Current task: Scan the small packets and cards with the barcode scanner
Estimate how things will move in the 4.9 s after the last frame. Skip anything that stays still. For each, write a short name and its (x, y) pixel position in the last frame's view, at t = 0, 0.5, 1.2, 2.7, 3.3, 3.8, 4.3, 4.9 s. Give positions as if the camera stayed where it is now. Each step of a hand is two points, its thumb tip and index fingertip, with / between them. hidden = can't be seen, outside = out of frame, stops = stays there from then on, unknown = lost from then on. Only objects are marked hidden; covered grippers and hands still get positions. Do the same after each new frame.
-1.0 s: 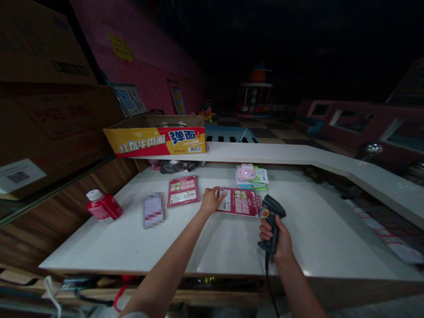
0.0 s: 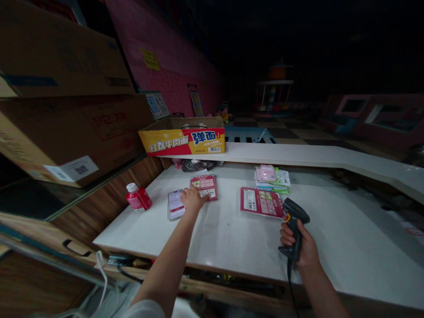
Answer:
black handheld barcode scanner: (295, 224) (293, 224) (293, 224) (244, 230) (244, 230) (244, 227) (238, 219) (258, 227)
left hand: (207, 194)/(193, 189) (209, 198)/(197, 192) (212, 200)/(196, 195) (206, 197)/(205, 195) stops
right hand: (294, 221)/(291, 224) (293, 221)/(290, 225) (293, 222)/(291, 227) (233, 226)/(236, 225) (233, 224)/(238, 227) (234, 223)/(238, 226) (228, 216)/(234, 222) (252, 222)/(251, 224)

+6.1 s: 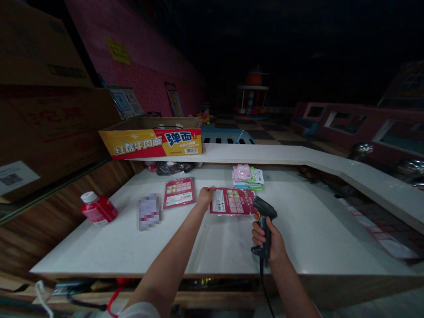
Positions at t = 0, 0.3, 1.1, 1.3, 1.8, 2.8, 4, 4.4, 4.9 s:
black handheld barcode scanner: (264, 223) (264, 222) (263, 224) (263, 224) (263, 225) (244, 226) (214, 223) (212, 222) (225, 223)
left hand: (217, 185)/(213, 191) (230, 214)/(224, 198) (186, 199)/(175, 194) (187, 202)/(174, 200) (192, 207)/(175, 199) (182, 200)/(178, 195) stops
right hand: (266, 217)/(260, 224) (265, 217)/(263, 228) (263, 220)/(259, 224) (262, 221)/(259, 224) (262, 222)/(260, 226) (237, 222)/(237, 220) (201, 220)/(209, 227) (201, 218)/(208, 226) (217, 218)/(219, 219)

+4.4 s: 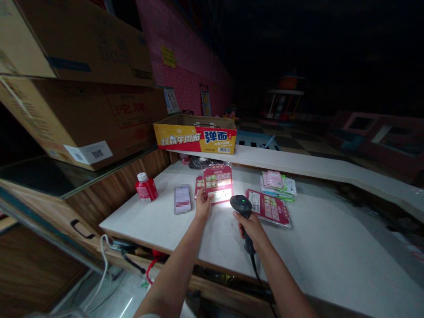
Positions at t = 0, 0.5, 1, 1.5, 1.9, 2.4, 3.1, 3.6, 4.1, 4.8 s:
black handheld barcode scanner: (243, 218) (257, 222) (295, 228) (301, 227) (301, 226) (302, 227) stops
dark pink card packet: (218, 183) (218, 183) (225, 186) (254, 200) (259, 202) (266, 204) (273, 203) (270, 205) stops
left hand: (214, 194)/(210, 189) (215, 193)/(210, 189) (216, 190)/(211, 188) (248, 186)/(240, 187) (253, 216)/(248, 195) (258, 220)/(265, 216) (259, 214)/(263, 204) (219, 190)/(202, 182) (213, 190)/(198, 178) (203, 185)/(199, 182)
right hand: (233, 212)/(239, 222) (250, 216)/(249, 217) (301, 224)/(288, 219) (311, 225)/(294, 219) (310, 223)/(293, 218) (311, 223)/(294, 218) (308, 224)/(293, 221) (307, 226)/(292, 220) stops

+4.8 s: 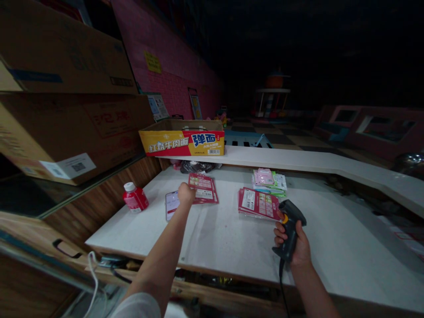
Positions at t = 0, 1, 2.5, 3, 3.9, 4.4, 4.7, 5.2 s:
black handheld barcode scanner: (291, 225) (235, 226) (238, 219) (284, 222) (294, 220) (292, 221) (289, 222) (288, 223)
dark pink card packet: (201, 187) (203, 191) (202, 191) (204, 187) (260, 202) (265, 200) (263, 204) (263, 204)
left hand: (195, 190)/(190, 187) (198, 198)/(197, 195) (198, 198)/(197, 198) (202, 199)/(195, 192) (246, 197)/(243, 191) (257, 214)/(252, 201) (221, 199)/(216, 193) (212, 201)/(196, 192)
right hand: (296, 222)/(282, 217) (225, 224)/(229, 226) (228, 213)/(232, 219) (285, 216)/(278, 220) (298, 216)/(289, 219) (295, 216)/(291, 226) (291, 219)/(283, 218) (289, 218)/(281, 218)

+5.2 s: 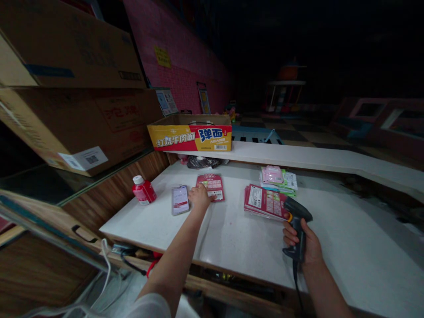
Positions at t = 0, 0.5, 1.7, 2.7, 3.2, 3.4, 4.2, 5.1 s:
black handheld barcode scanner: (297, 223) (295, 224) (238, 219) (301, 225) stops
dark pink card packet: (211, 187) hidden (209, 185) (216, 185) (250, 194) (254, 197) (269, 197) (268, 202)
right hand: (298, 219)/(289, 218) (296, 220)/(287, 219) (228, 215)/(234, 223) (304, 221)/(296, 224) (310, 221)/(298, 220) (309, 220)/(299, 219) (309, 220)/(298, 220) (307, 223)/(297, 221)

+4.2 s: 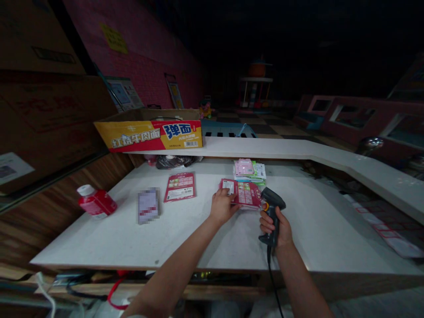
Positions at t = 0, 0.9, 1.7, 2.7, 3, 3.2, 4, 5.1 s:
black handheld barcode scanner: (272, 213) (271, 215) (271, 215) (212, 216) (215, 215) (221, 215) (273, 213) (276, 212)
dark pink card packet: (180, 186) (180, 186) (195, 194) (180, 185) (181, 184) (180, 184) (189, 175) (239, 194)
left hand: (241, 207)/(237, 195) (195, 198)/(179, 190) (196, 202)/(184, 188) (178, 195)/(176, 193) (178, 195)/(176, 193) (178, 195)/(177, 193) (186, 188)/(181, 184) (231, 208)/(230, 196)
right hand: (275, 208)/(267, 209) (273, 211)/(266, 211) (273, 211)/(266, 211) (199, 214)/(208, 220) (204, 213)/(212, 220) (209, 212)/(216, 217) (276, 208)/(269, 210) (280, 206)/(271, 208)

